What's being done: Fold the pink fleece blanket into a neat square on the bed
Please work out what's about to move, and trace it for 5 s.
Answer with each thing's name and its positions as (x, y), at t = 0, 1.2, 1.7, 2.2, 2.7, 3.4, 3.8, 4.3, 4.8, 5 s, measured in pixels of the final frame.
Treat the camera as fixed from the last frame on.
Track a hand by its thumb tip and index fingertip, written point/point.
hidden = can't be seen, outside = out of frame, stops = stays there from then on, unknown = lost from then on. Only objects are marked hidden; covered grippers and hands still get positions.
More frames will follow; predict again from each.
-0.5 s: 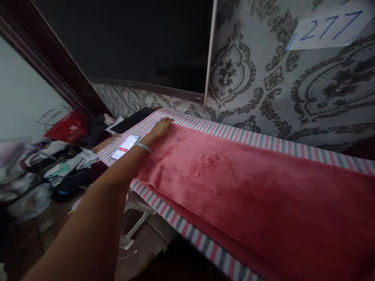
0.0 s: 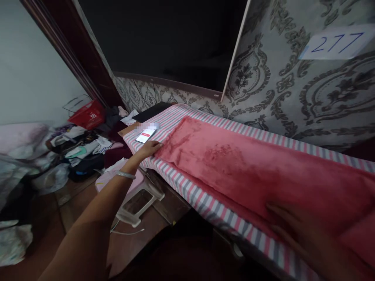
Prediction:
pink fleece blanket: (299, 191) (341, 217) (343, 216) (345, 213) (343, 215) (322, 207) (304, 195) (288, 183) (265, 157) (256, 153)
right hand: (275, 221)/(268, 208) (289, 235)/(271, 216) (322, 227)/(298, 200) (301, 237)/(281, 211) (287, 227)/(276, 210) (212, 167)/(209, 156) (199, 159)/(196, 149) (201, 139)/(201, 132) (186, 132)/(185, 125) (182, 132)/(181, 125)

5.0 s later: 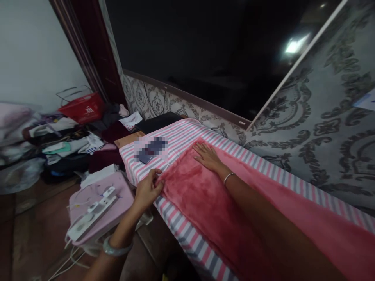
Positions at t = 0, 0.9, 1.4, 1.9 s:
pink fleece blanket: (305, 219) (223, 199) (335, 256) (295, 236)
left hand: (161, 181)/(160, 173) (151, 173)/(151, 163) (153, 168)/(149, 161) (209, 193)/(213, 173)
right hand: (193, 155)/(193, 145) (198, 139)/(199, 140) (205, 166)/(202, 154) outside/(312, 275)

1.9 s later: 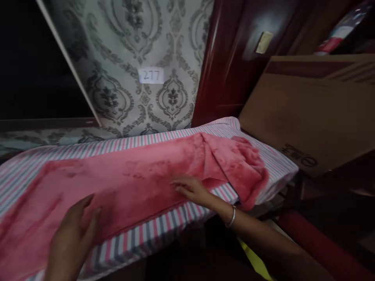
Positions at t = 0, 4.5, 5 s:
pink fleece blanket: (152, 178) (166, 157) (159, 160)
right hand: (174, 188)/(167, 186) (238, 132)/(236, 127) (239, 134)/(242, 130)

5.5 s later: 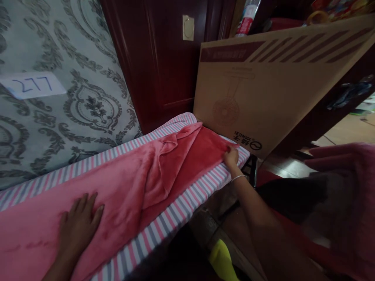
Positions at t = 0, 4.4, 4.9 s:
pink fleece blanket: (100, 203) (119, 191) (124, 187)
left hand: (97, 206)/(95, 194) (124, 217)/(135, 200) (122, 223)/(132, 205)
right hand: (227, 153)/(228, 146) (232, 145)/(235, 141) unknown

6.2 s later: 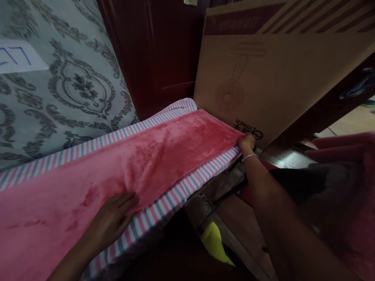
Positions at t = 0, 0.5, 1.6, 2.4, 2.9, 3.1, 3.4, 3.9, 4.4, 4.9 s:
pink fleece blanket: (108, 178) (116, 185) (125, 175) (156, 163) (158, 164) (158, 163) (149, 167) (138, 173) (132, 176) (132, 174)
left hand: (130, 211)/(138, 201) (133, 147)/(132, 143) unknown
right hand: (242, 138)/(243, 136) (207, 136)/(209, 130) (207, 138)/(209, 133) (195, 118)/(188, 111) (192, 110)/(190, 112) (193, 112)/(191, 109) (196, 123)/(196, 118) (200, 128)/(197, 123) (176, 175)/(170, 163) (169, 175)/(165, 167)

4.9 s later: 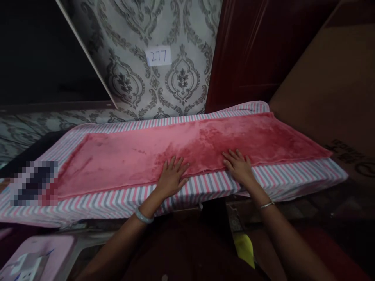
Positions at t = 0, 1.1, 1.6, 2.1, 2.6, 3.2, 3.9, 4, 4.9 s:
pink fleece blanket: (190, 146) (190, 146) (192, 150) hidden hidden (218, 144) (218, 147) (221, 146) (215, 148)
left hand: (186, 178)/(188, 164) (118, 176)/(108, 168) (75, 185)/(64, 183) unknown
right hand: (223, 159)/(220, 152) (190, 164)/(186, 154) (188, 163)/(186, 154) (183, 160)/(182, 150) (183, 160)/(182, 150) (187, 151)/(184, 152) (182, 152)/(186, 140) (179, 152)/(181, 138) (169, 137)/(165, 134)

